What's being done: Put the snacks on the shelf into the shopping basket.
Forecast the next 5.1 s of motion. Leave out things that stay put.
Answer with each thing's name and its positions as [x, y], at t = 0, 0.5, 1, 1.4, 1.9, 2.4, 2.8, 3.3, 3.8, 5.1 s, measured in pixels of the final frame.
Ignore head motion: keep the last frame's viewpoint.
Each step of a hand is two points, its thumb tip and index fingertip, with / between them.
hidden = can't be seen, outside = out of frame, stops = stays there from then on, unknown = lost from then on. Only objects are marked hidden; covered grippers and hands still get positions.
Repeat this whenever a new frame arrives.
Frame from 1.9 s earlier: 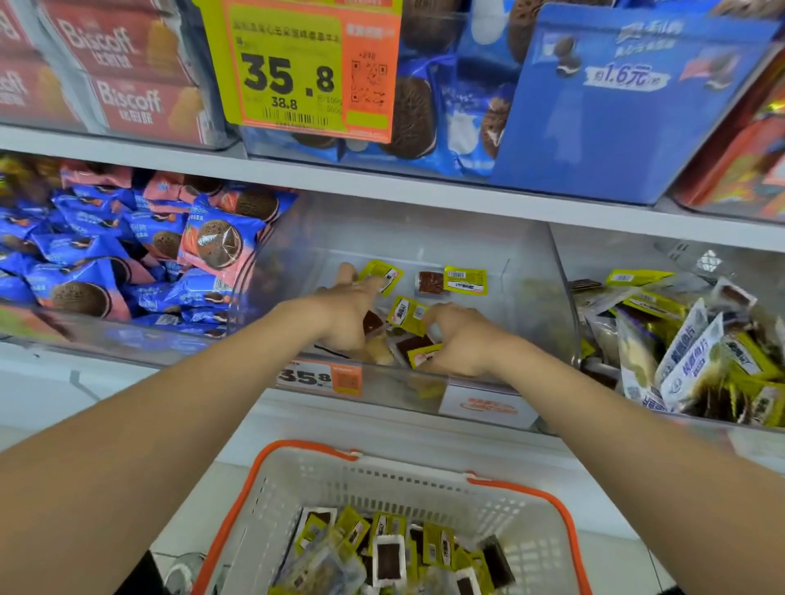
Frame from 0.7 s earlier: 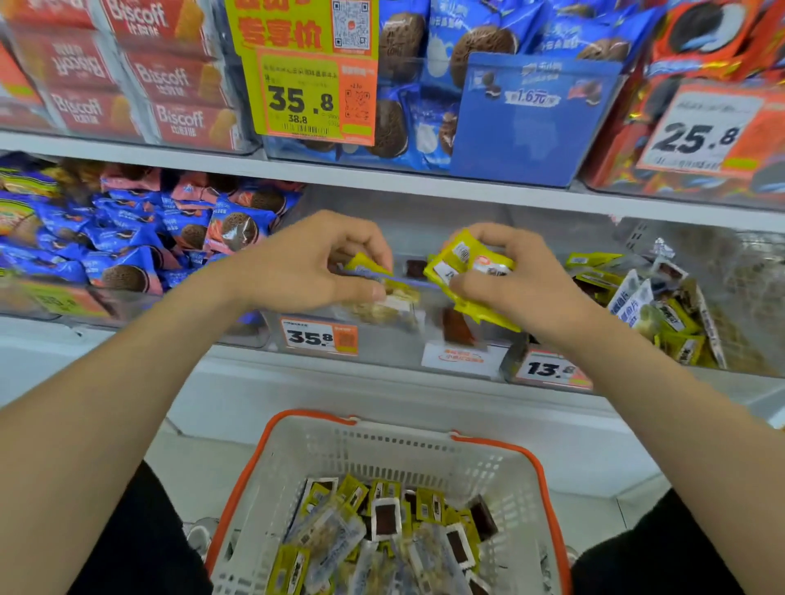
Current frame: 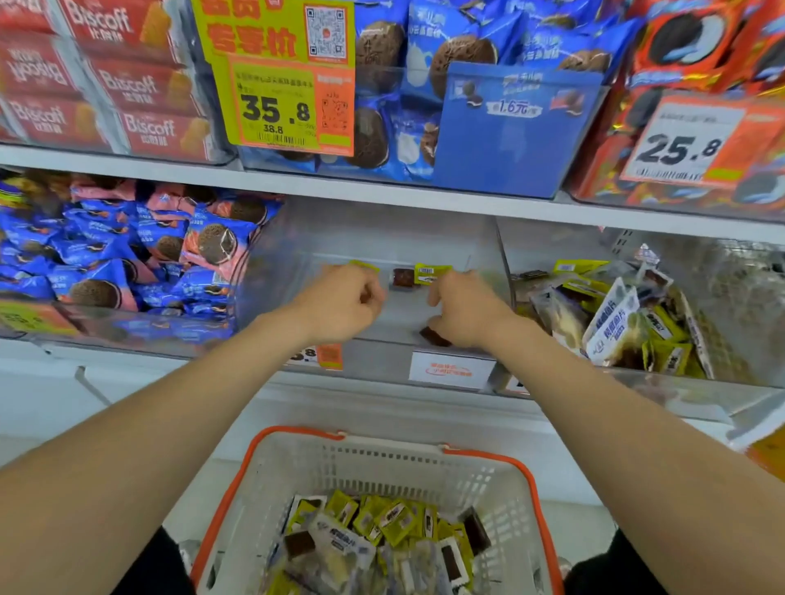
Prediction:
small yellow and brown snack packet: [363, 267] [363, 267] [369, 308] [368, 317] [361, 310] [359, 275] [437, 522] stops
few small brown and yellow snack packets: [420, 276] [420, 276] [390, 284] [388, 322] [389, 327] [426, 321] [476, 524] stops
bunch of white fish snack packs and yellow packets: [616, 324] [616, 324] [616, 324] [616, 324] [616, 324] [616, 324] [616, 324] [616, 324] [611, 327] [635, 304]
left hand: [376, 298]/[381, 302] [362, 320]/[368, 276] [354, 317]/[369, 301] [360, 332]/[375, 309] [370, 338]/[362, 318] [390, 315]/[364, 298] [425, 471]/[419, 424] [561, 318]/[568, 327] [599, 355]/[558, 308] [617, 334]/[635, 266]
right hand: [436, 320]/[438, 308] [424, 309]/[425, 300] [388, 298]/[393, 273] [388, 340]/[380, 310] [386, 343]/[380, 317] [409, 328]/[411, 304] [456, 447]/[451, 429] [618, 320]/[612, 300] [617, 372]/[639, 303] [676, 328]/[706, 308]

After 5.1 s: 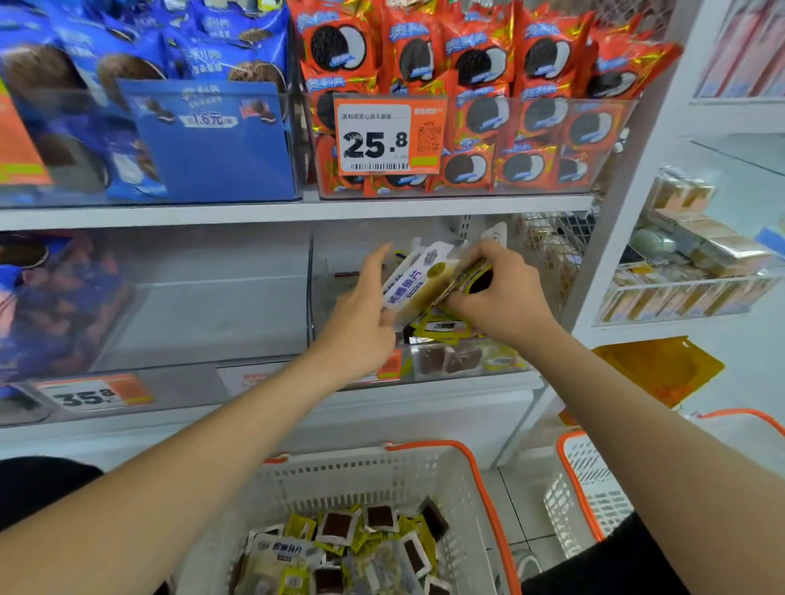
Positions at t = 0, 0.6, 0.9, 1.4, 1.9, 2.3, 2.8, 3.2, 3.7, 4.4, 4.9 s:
bunch of white fish snack packs and yellow packets: [427, 282] [401, 467] [364, 541] [364, 541] [364, 541] [364, 541] [364, 541] [364, 541] hidden hidden hidden
bunch of yellow and brown snack packets: hidden [410, 336] [410, 336] [430, 313] [424, 315] [410, 317] [403, 315] [396, 285] [384, 484] [385, 555] [385, 555]
bunch of yellow and white snack packets: hidden hidden hidden hidden hidden hidden hidden hidden [428, 326] [428, 318] [411, 320]
left hand: [397, 313]/[400, 249] [363, 460]/[392, 419] [376, 398]/[388, 382] [441, 339]/[384, 322] [417, 350]/[382, 316] [399, 360]/[377, 317] [394, 316]/[393, 264] [388, 290]/[366, 233] [370, 492]/[365, 422] [427, 341]/[393, 336] [402, 347]/[379, 324]
right hand: [447, 298]/[463, 276] [455, 488]/[387, 412] [441, 326]/[432, 330] [432, 335]/[466, 321] [414, 334]/[447, 314] [407, 351]/[432, 349] [397, 308]/[414, 303] [399, 291]/[428, 255] [391, 489]/[374, 420] [453, 352]/[449, 284] [429, 354]/[417, 304]

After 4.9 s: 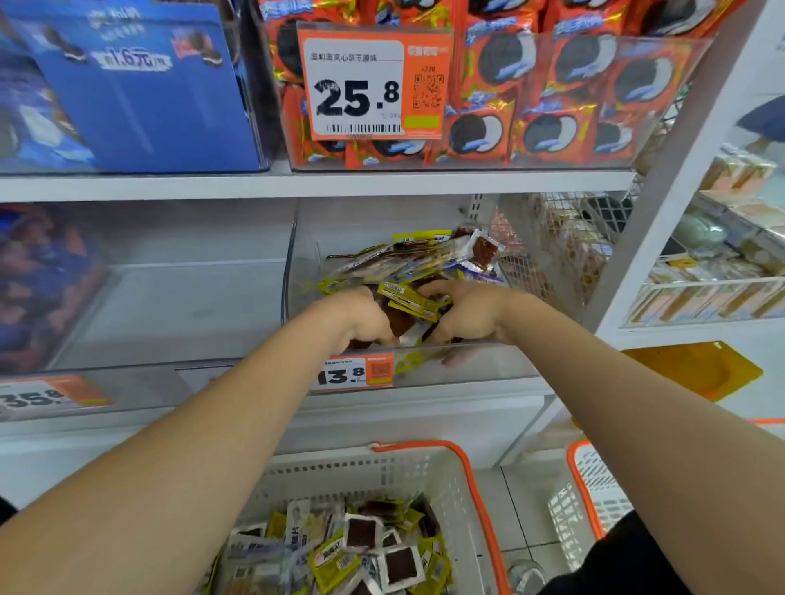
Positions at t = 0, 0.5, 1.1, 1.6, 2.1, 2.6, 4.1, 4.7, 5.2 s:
bunch of yellow and white snack packets: [411, 312] [395, 303] [375, 335] [345, 533] [345, 533] [345, 533] [345, 533] hidden hidden
bunch of clear and brown snack packets: hidden hidden [417, 280] [417, 280] [402, 272] [398, 274] [375, 417] [355, 529] [355, 529]
left hand: [397, 346]/[372, 318] [405, 292]/[377, 290] [350, 370]/[319, 314] [392, 382]/[398, 375] [388, 332]/[358, 257] [399, 328]/[368, 261] [363, 452]/[310, 422] [389, 333]/[385, 326] [357, 307]/[366, 285]
right hand: [427, 356]/[416, 296] [393, 326]/[400, 298] [383, 384]/[371, 374] [417, 324]/[403, 325] [408, 335]/[401, 219] [406, 283]/[391, 242] [384, 498]/[362, 443] [478, 321]/[471, 251] [483, 328]/[449, 272]

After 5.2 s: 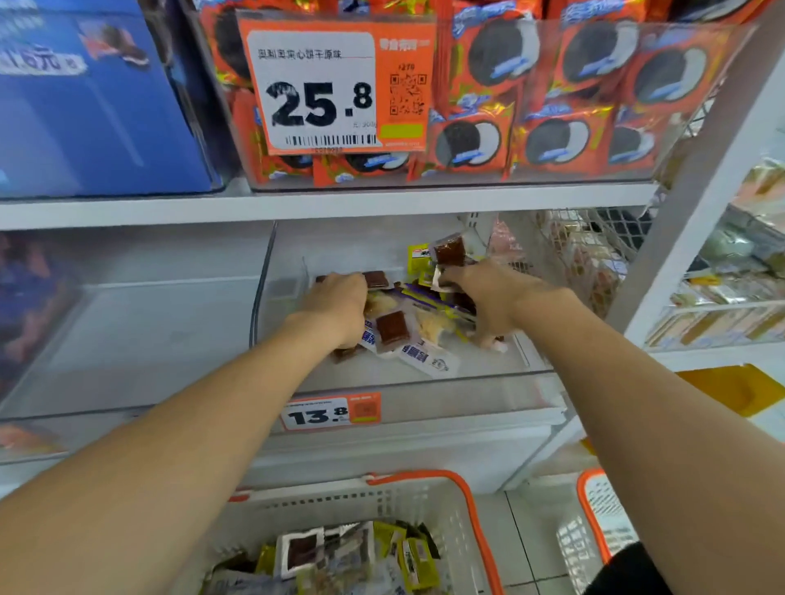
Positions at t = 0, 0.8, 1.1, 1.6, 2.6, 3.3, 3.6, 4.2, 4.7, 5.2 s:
bunch of mixed snack packets: [415, 313] [408, 317] [409, 316] [419, 303] [338, 585] [338, 585] [338, 585] hidden hidden hidden
bunch of yellow, brown and clear snack packets: hidden hidden hidden hidden [400, 354] [403, 330] [395, 330] [405, 323] [399, 334] [393, 336]
left hand: [344, 330]/[354, 305] [404, 387]/[380, 281] [395, 382]/[389, 300] [370, 295]/[387, 280] [366, 548]/[373, 506] [344, 358]/[346, 325] [346, 359]/[353, 316] [405, 363]/[366, 308] [387, 375]/[377, 339] [350, 359]/[346, 348]
right hand: [483, 352]/[445, 289] [459, 338]/[416, 276] [442, 323]/[419, 280] [439, 309]/[425, 268] [453, 517]/[406, 507] [405, 370]/[450, 300] [410, 369]/[435, 317] [389, 359]/[426, 294] [416, 363]/[407, 326] [385, 367]/[400, 298]

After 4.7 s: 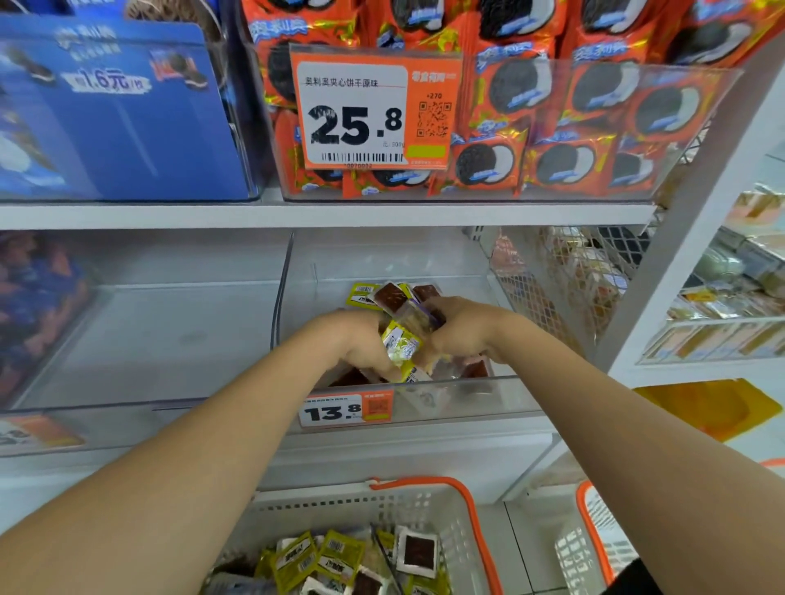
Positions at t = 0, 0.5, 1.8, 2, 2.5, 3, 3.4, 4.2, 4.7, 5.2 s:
bunch of yellow, brown and clear snack packets: [405, 341] [399, 343] [406, 373] [392, 497] [365, 572] [365, 572] [365, 572] hidden hidden hidden
small bunch of yellow and brown snack packets: hidden hidden hidden [397, 305] [397, 305] [397, 305] [410, 326] [421, 323] [425, 323] [407, 350]
left hand: [395, 379]/[385, 344] [360, 363]/[356, 353] [387, 461]/[396, 380] [361, 557]/[373, 467] [385, 363]/[389, 348] [392, 368]/[394, 347] [389, 370]/[386, 341] [402, 295]/[378, 280] [421, 377]/[426, 302] [378, 380]/[392, 331]
right hand: [424, 368]/[415, 333] [394, 371]/[409, 306] [421, 442]/[402, 391] [413, 529]/[400, 484] [443, 370]/[475, 351] [429, 377]/[434, 346] [437, 373]/[445, 334] [465, 366]/[457, 342] [444, 339]/[457, 314] [416, 372]/[428, 324]

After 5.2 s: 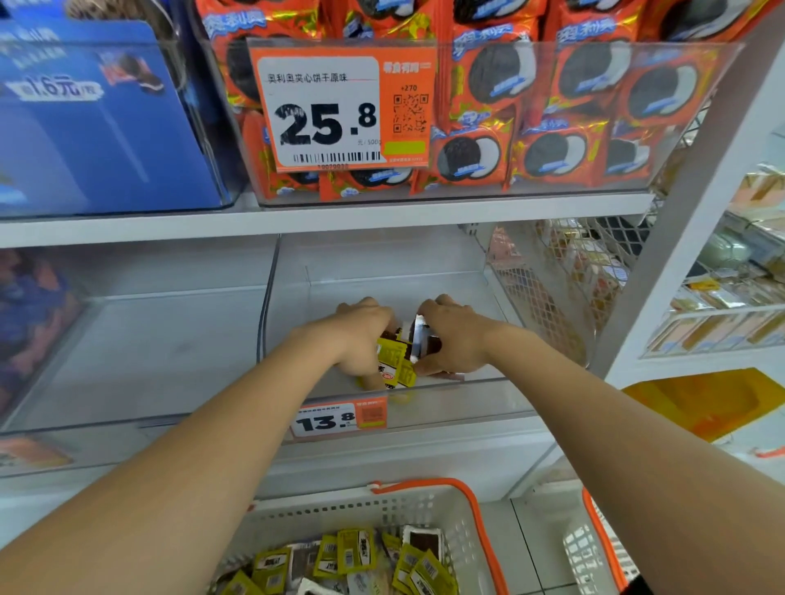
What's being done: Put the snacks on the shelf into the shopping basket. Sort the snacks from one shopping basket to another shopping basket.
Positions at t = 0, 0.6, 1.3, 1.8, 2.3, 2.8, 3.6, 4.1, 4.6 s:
white shopping basket with orange handles, holding snacks: [346, 555] [346, 555] [346, 555] [346, 555] [346, 555] [338, 587] outside outside outside
empty white shopping basket with orange handles: [595, 540] [595, 540] [595, 540] [595, 540] [595, 540] [595, 540] [595, 540] outside outside
small bunch of yellow and brown snack packets: [402, 352] [405, 347] [419, 309] [331, 592] outside hidden hidden hidden hidden
left hand: [374, 383]/[388, 332] [374, 379]/[389, 321] [422, 354]/[397, 305] outside/[337, 553] outside outside outside outside outside
right hand: [413, 374]/[424, 324] [413, 373]/[417, 346] [422, 306]/[428, 292] outside/[326, 535] [380, 565]/[378, 572] outside outside/[501, 561] outside outside

